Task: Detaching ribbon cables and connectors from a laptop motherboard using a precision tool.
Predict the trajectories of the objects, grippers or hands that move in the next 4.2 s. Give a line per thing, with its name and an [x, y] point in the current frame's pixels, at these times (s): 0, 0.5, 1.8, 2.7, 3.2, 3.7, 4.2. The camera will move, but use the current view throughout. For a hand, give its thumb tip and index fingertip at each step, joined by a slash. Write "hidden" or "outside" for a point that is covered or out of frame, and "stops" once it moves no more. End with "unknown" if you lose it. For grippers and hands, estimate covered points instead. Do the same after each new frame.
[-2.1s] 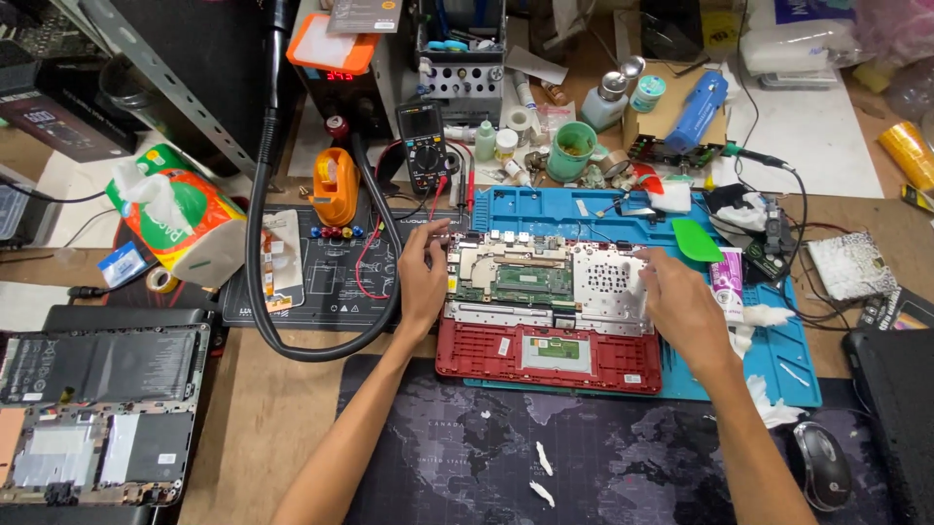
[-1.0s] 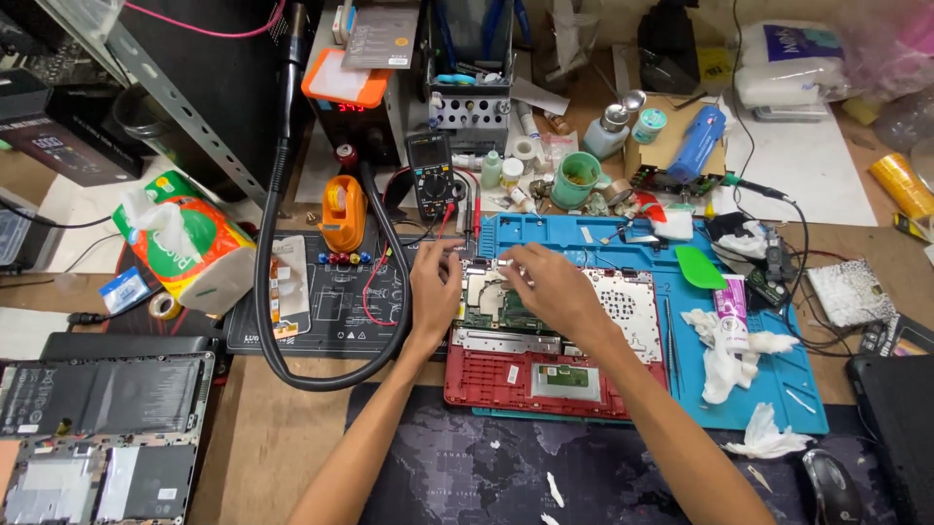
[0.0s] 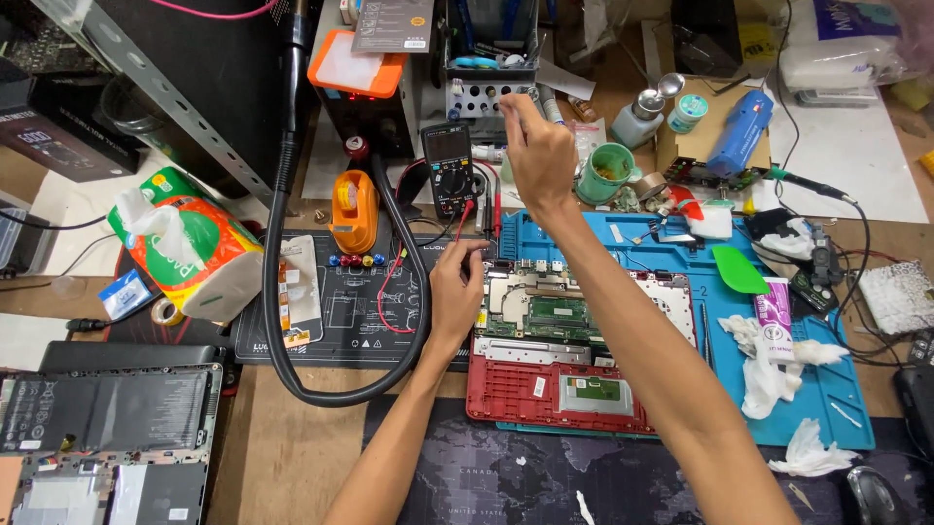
thin black precision pry tool: [505, 105] [533, 117] [549, 278] [511, 267] [511, 267] [515, 271] [517, 273]
left hand: [477, 253]/[490, 247] [479, 253]/[490, 247] [496, 283]/[493, 267] [500, 285]/[499, 274] stops
right hand: [503, 108]/[502, 104] [539, 124]/[539, 110] [578, 288]/[563, 273] [554, 283]/[522, 268] [547, 285]/[517, 267] [544, 284]/[525, 280] [540, 282]/[522, 276]

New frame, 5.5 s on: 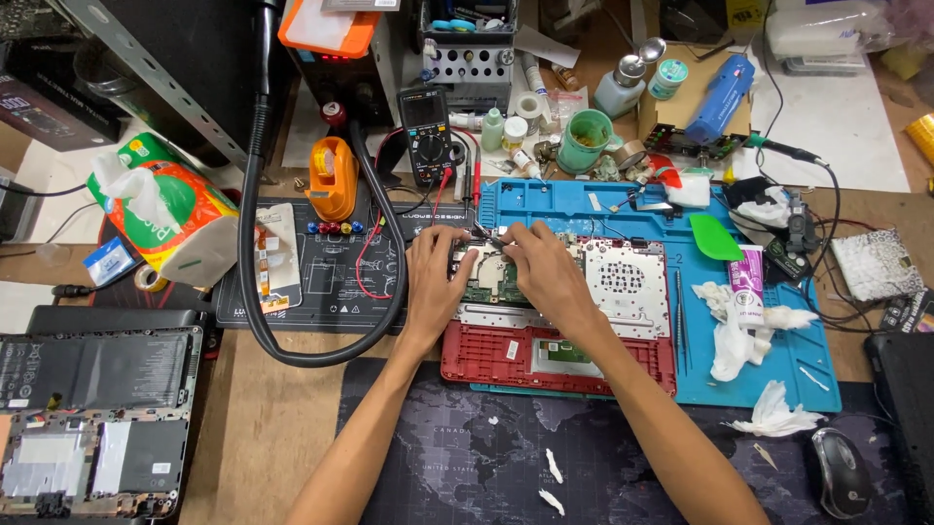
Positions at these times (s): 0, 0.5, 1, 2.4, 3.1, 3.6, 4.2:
thin black precision pry tool: [492, 241] [508, 243] [510, 237] [511, 239] [509, 239] [512, 241] [525, 234]
left hand: [477, 252]/[469, 241] [474, 249]/[478, 230] [470, 246]/[480, 230] [491, 222]/[488, 223] [479, 219]/[482, 219] [475, 229]/[480, 216] [478, 230]/[483, 238]
right hand: [509, 248]/[505, 245] [510, 257]/[513, 246] [504, 270]/[510, 249] [507, 268]/[511, 240] [508, 267]/[513, 244] [522, 261]/[513, 249] [539, 245]/[532, 229]

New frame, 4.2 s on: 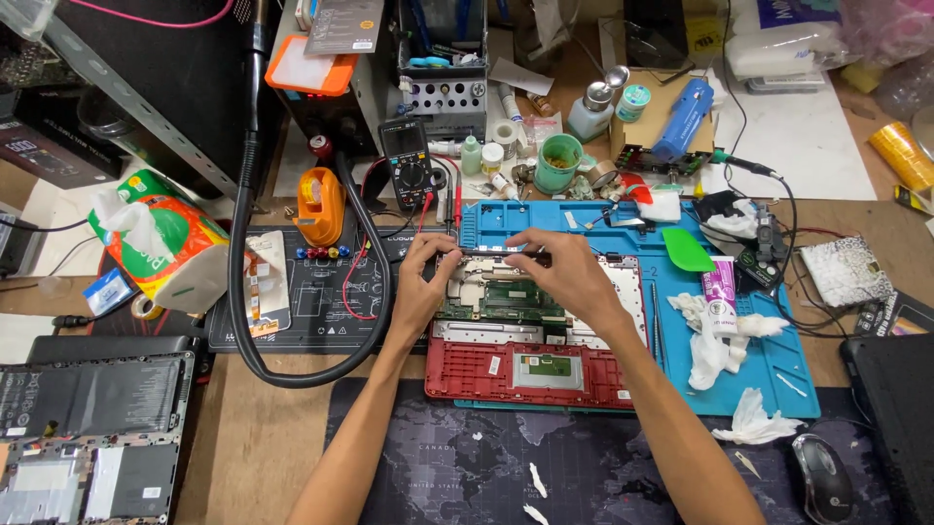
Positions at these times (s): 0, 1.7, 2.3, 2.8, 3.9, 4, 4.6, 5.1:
thin black precision pry tool: [499, 251] [438, 89] [440, 84] [440, 86] hidden hidden hidden hidden
left hand: [456, 249]/[461, 256] [430, 237]/[443, 224] stops
right hand: [512, 261]/[506, 247] [451, 62]/[451, 64] [448, 53]/[453, 52] [443, 57]/[448, 51] [471, 123]/[444, 98] [477, 146]/[454, 119] [425, 138]/[418, 117] [393, 107]/[387, 95]

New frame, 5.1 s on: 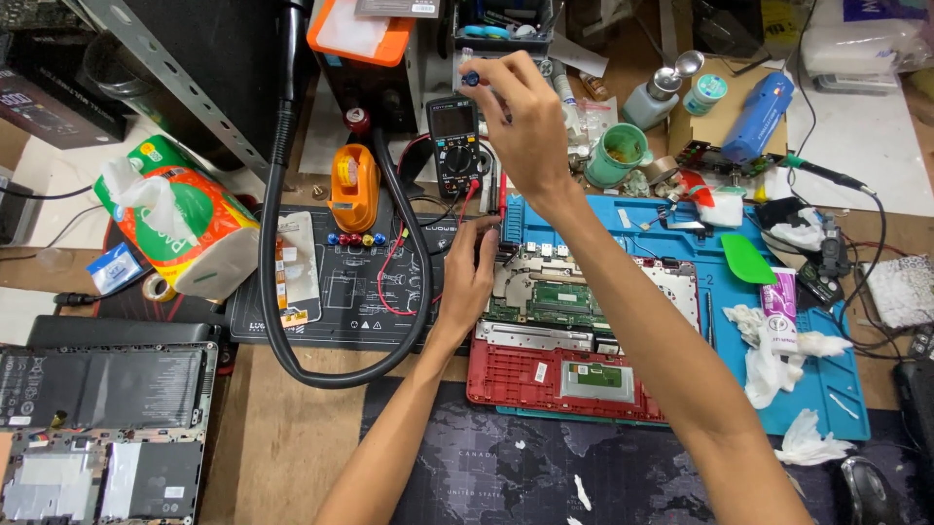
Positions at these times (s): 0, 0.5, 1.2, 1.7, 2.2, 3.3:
blue-capped precision screwdriver: [471, 80] [658, 167] [645, 232] [625, 239] [630, 234] [619, 219]
left hand: [491, 234]/[502, 222] [497, 238]/[505, 224] [498, 240]/[514, 236] [496, 235]/[515, 234] [521, 242]/[532, 237] [612, 248]/[609, 242]
right hand: [468, 86]/[463, 72] [657, 171]/[666, 150] [660, 221]/[682, 193] [639, 224]/[653, 201] [625, 220]/[660, 197] [622, 208]/[652, 193]

